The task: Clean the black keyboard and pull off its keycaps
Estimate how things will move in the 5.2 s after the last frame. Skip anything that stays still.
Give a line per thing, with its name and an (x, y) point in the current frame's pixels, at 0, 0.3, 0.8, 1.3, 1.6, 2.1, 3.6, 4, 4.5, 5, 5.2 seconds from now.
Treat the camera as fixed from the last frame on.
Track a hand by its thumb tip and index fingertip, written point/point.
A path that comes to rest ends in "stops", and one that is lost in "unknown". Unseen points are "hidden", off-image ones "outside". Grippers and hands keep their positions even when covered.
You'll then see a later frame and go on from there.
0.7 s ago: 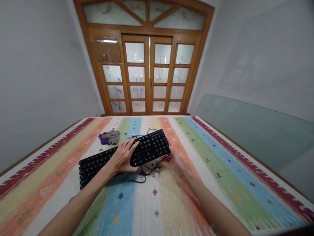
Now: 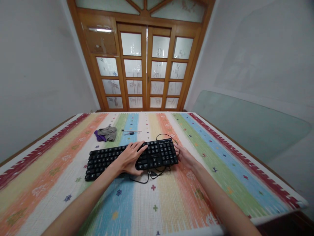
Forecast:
black wired keyboard: (133, 158) (135, 158) (136, 157) (136, 156) (140, 153) (146, 151) (140, 153) (141, 152) (139, 146) (136, 153) (139, 153)
left hand: (141, 171)/(148, 147) (143, 172)/(149, 145) (97, 145)/(97, 144) unknown
right hand: (173, 143)/(170, 147) (169, 147)/(170, 146) (170, 146)/(170, 145) (173, 141)/(168, 144) (180, 138)/(174, 142) (189, 134)/(182, 141) (185, 136)/(179, 143) (189, 135)/(180, 140) (190, 135)/(179, 139) (187, 144)/(182, 150) (189, 149)/(187, 151)

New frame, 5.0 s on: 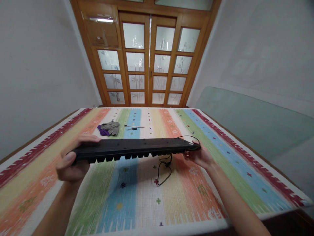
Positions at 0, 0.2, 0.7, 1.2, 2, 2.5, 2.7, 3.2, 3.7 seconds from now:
black wired keyboard: (140, 148) (143, 148) (151, 145) (151, 149) (149, 148) (150, 149) (151, 148) (150, 149) (145, 147)
left hand: (74, 154)/(96, 142) (93, 162)/(102, 136) (107, 172)/(119, 138) (135, 173)/(141, 135) (140, 167)/(144, 137) (140, 168)/(145, 137) (141, 167)/(145, 135) (141, 167)/(145, 136) (138, 162)/(140, 134)
right hand: (191, 140)/(185, 146) (192, 145)/(191, 147) (198, 146)/(193, 141) (196, 148)/(189, 136) (193, 135)/(195, 121) (171, 156)/(172, 137) (169, 156)/(171, 138) (169, 154)/(171, 138) (189, 139)/(186, 142)

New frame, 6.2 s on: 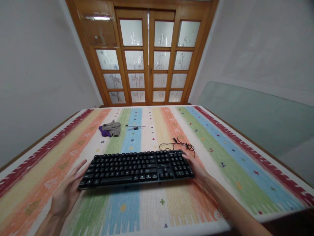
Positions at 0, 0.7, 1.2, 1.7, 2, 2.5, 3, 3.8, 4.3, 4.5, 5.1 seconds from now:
black wired keyboard: (139, 168) (151, 176) (156, 159) (159, 155) (159, 157) (158, 157) (159, 156) (158, 156) (157, 153) stops
left hand: (81, 170)/(87, 161) (113, 194)/(108, 162) (127, 173)/(117, 150) (131, 168)/(122, 146) (130, 169)/(121, 147) (130, 169)/(120, 147) (129, 168)/(120, 148) (129, 167)/(119, 147) (125, 158)/(120, 147) (121, 155)/(118, 148) (123, 160)/(119, 150)
right hand: (181, 155)/(177, 150) (188, 161)/(188, 166) (184, 143)/(185, 149) (185, 141)/(187, 146) (185, 139)/(189, 146) (179, 139)/(183, 140) (176, 136)/(179, 138) (189, 164)/(188, 144) (187, 147)/(187, 141) (190, 144)/(188, 143) (191, 144)/(189, 144)

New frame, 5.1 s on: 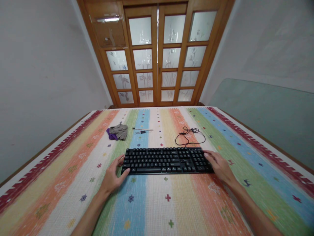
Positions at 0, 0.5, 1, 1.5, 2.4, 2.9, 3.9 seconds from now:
purple cloth: (111, 135) (111, 135) (111, 135) (111, 133) (109, 138) (110, 139) (110, 141)
left hand: (129, 168)/(125, 155) (128, 168)/(124, 155) (116, 146)/(115, 142) (118, 137)/(115, 132) (110, 141)/(106, 136) (112, 142)/(112, 137) (107, 145)/(110, 141)

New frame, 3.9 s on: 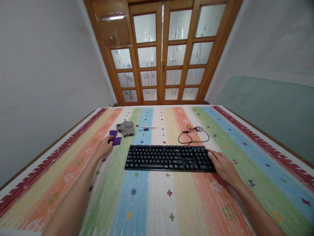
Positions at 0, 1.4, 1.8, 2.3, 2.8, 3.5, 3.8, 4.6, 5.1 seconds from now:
thin cleaning brush: (146, 127) (146, 127) (146, 127) (146, 127) (146, 127) (146, 127) (146, 125) (143, 141) (139, 145)
left hand: (111, 141)/(114, 137) (105, 133)/(105, 135) (108, 140)/(108, 138) (105, 135)/(105, 133) (122, 130)/(125, 128) (142, 128)/(143, 128) (141, 127)/(142, 128) (135, 142)/(135, 144) (133, 145)/(134, 146)
right hand: (209, 154)/(205, 151) (209, 154)/(204, 151) (209, 154)/(204, 151) (209, 154)/(204, 150) (209, 154)/(204, 151) (209, 154)/(203, 150) (209, 154)/(203, 150) (162, 143)/(160, 141) (145, 143)/(146, 146)

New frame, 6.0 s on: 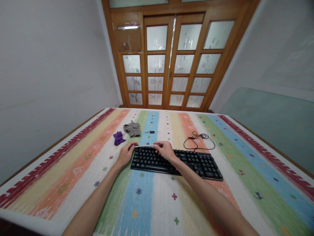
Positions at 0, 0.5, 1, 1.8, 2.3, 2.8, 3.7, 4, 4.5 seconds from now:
thin cleaning brush: (147, 146) (147, 146) (147, 147) (152, 148) (157, 149) (163, 150) (171, 150) (169, 151) (172, 150)
right hand: (154, 146)/(151, 145) (155, 147)/(152, 146) (157, 148)/(154, 148) (162, 148)/(162, 150) (168, 149)/(168, 150) (175, 150)/(174, 151) (182, 152)/(180, 155) (180, 153)/(178, 155) (183, 152)/(181, 154)

